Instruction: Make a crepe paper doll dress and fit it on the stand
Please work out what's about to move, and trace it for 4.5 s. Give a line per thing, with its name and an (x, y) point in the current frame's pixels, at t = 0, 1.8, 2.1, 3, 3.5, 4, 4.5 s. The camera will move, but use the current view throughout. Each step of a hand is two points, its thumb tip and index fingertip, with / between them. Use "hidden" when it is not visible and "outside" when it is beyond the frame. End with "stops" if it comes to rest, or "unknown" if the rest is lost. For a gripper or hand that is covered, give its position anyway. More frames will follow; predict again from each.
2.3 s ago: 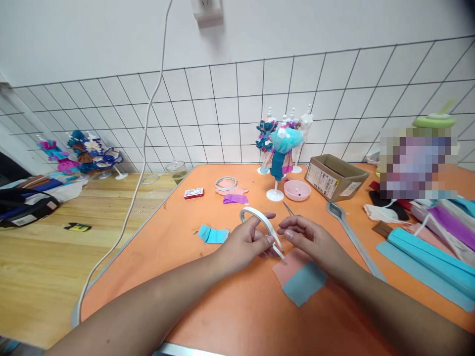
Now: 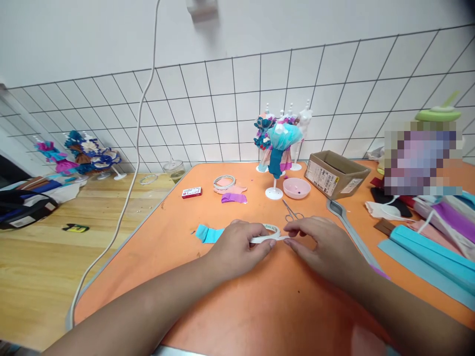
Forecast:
white tape roll: (264, 233) (251, 228) (250, 219) (250, 215) stops
small metal scissors: (292, 213) (292, 213) (292, 213) (290, 205) (291, 204) (283, 209) (281, 210)
left hand: (272, 241)/(267, 249) (261, 241)/(255, 244) (259, 228)/(255, 233) (260, 223)/(259, 229) stops

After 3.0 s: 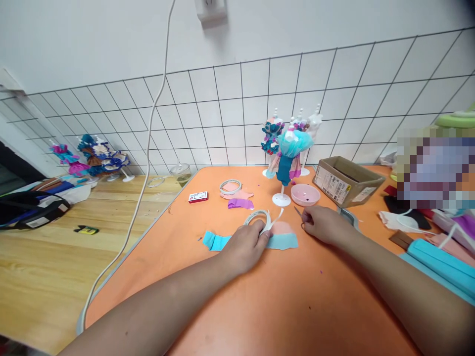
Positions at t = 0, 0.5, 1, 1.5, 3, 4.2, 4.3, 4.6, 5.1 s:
white tape roll: (258, 222) (260, 222) (260, 221) (261, 221) (269, 227) (276, 226) (276, 226) (275, 228) (225, 204)
small metal scissors: (300, 214) (299, 212) (291, 216) (288, 218) (283, 248) stops
white tape strip: hidden hidden hidden hidden hidden hidden hidden (286, 237) (298, 219)
left hand: (269, 232)/(268, 238) (269, 230)/(265, 238) (269, 229)/(268, 235) (269, 228)/(266, 236) (269, 234)/(270, 241) (272, 232)/(270, 242) (272, 232)/(271, 240) (272, 237)/(275, 244) (232, 212)/(230, 219)
right hand: (308, 226)/(308, 224) (314, 221)/(310, 219) (308, 224)/(301, 221) (303, 222)/(296, 221) (290, 237)/(287, 234) (306, 239)/(299, 243) (306, 239)/(300, 243) (304, 237)/(300, 239) (316, 224)/(313, 229)

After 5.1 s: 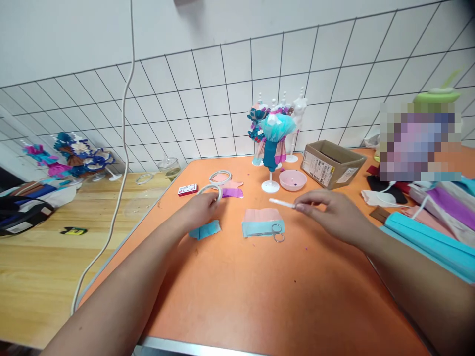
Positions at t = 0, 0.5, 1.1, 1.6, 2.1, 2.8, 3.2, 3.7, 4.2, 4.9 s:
white tape roll: (211, 194) (209, 205) (209, 205) (209, 205) (209, 205) (209, 205) (209, 205) (209, 205) (209, 205) (213, 204)
white tape strip: (282, 203) (249, 193) (245, 212) (244, 211) (244, 213) (248, 213) (251, 212) stops
left hand: (219, 202)/(219, 209) (246, 232)/(252, 234) (240, 230)/(243, 228) (233, 207)/(234, 209) (243, 219)/(239, 212) (247, 220)/(250, 218) (246, 219)/(249, 220) (246, 220)/(249, 220) (246, 220)/(249, 219) (236, 211)/(244, 206)
right hand: (298, 206)/(296, 211) (265, 192)/(267, 196) (259, 210)/(261, 215) (258, 207)/(259, 213) (258, 210)/(261, 215) (260, 210)/(263, 215) (265, 209)/(263, 205) (268, 208)/(263, 207) (272, 203)/(270, 195) (274, 200)/(274, 196)

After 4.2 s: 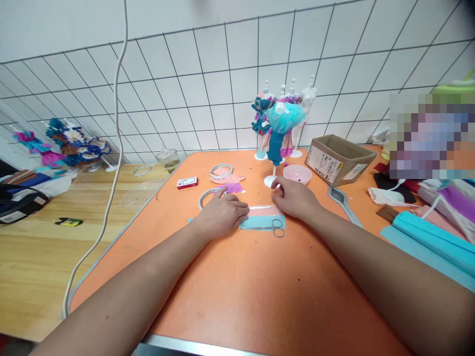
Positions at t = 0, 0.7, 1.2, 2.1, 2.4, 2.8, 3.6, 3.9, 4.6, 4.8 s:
white tape roll: (209, 198) (214, 198) (216, 197) (227, 229) (230, 229) (232, 216) (239, 214) (225, 195) (211, 199) (211, 199)
left hand: (247, 214)/(250, 214) (238, 205)/(245, 200) (224, 203)/(218, 207) (239, 206)/(238, 212) (227, 249)/(223, 236) (236, 221)/(229, 228) (243, 218)/(242, 225) (229, 196)/(226, 203) (266, 222)/(272, 209) (267, 223)/(272, 207)
right hand: (274, 198)/(273, 190) (276, 195)/(276, 191) (281, 189)/(276, 185) (266, 206)/(255, 206) (273, 198)/(263, 196) (265, 197)/(256, 190) (253, 216)/(252, 219) (262, 203)/(257, 207) (278, 203)/(281, 194) (278, 203)/(281, 195)

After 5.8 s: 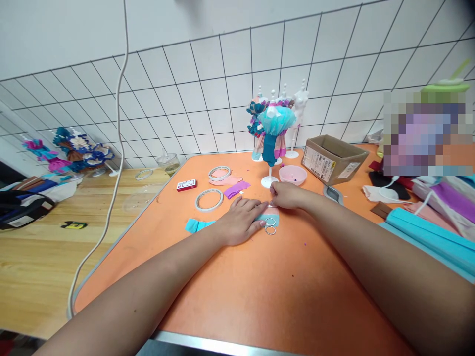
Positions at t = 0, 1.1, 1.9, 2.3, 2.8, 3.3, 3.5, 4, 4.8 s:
pink and blue crepe paper piece: (267, 217) (267, 217) (267, 217) (252, 214) (253, 215) (252, 217) (249, 216) stops
left hand: (265, 222)/(271, 206) (265, 224)/(271, 207) (236, 196)/(236, 192) (241, 206)/(237, 211) (242, 204)/(243, 208) (247, 204)/(250, 208) (245, 202)/(250, 206) (244, 208)/(251, 212) (244, 207)/(246, 213)
right hand: (272, 204)/(271, 196) (279, 200)/(283, 195) (262, 208)/(266, 208) (263, 206)/(262, 202) (259, 197)/(256, 186) (254, 200)/(250, 200) (253, 202)/(249, 203) (253, 207)/(252, 210) (252, 206)/(248, 208)

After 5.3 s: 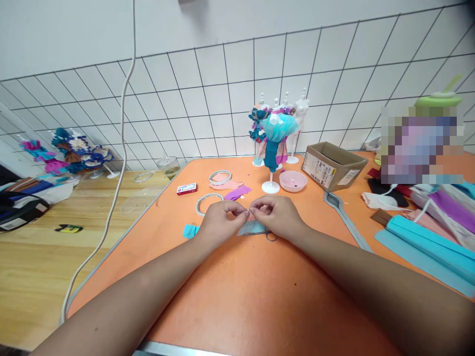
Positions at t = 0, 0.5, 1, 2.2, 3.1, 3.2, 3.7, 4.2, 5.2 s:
pink and blue crepe paper piece: (252, 224) (250, 226) (252, 224) (237, 206) (239, 207) (249, 209) (253, 229) (246, 230) (244, 232)
white tape strip: hidden hidden hidden (265, 190) (267, 198) (269, 195) (261, 203) stops
left hand: (246, 214)/(247, 220) (246, 216)/(246, 222) (248, 214)/(250, 218) (227, 199)/(234, 195) (224, 192)/(233, 192) (222, 188)/(226, 184) (246, 213)/(246, 220) (247, 215)/(252, 217) (250, 213)/(247, 216)
right hand: (255, 211)/(251, 213) (255, 214)/(252, 217) (256, 212)/(253, 212) (278, 189)/(280, 186) (260, 203)/(266, 204) (260, 203)/(267, 205) (256, 209)/(259, 211) (257, 208)/(260, 212) (255, 211)/(254, 211)

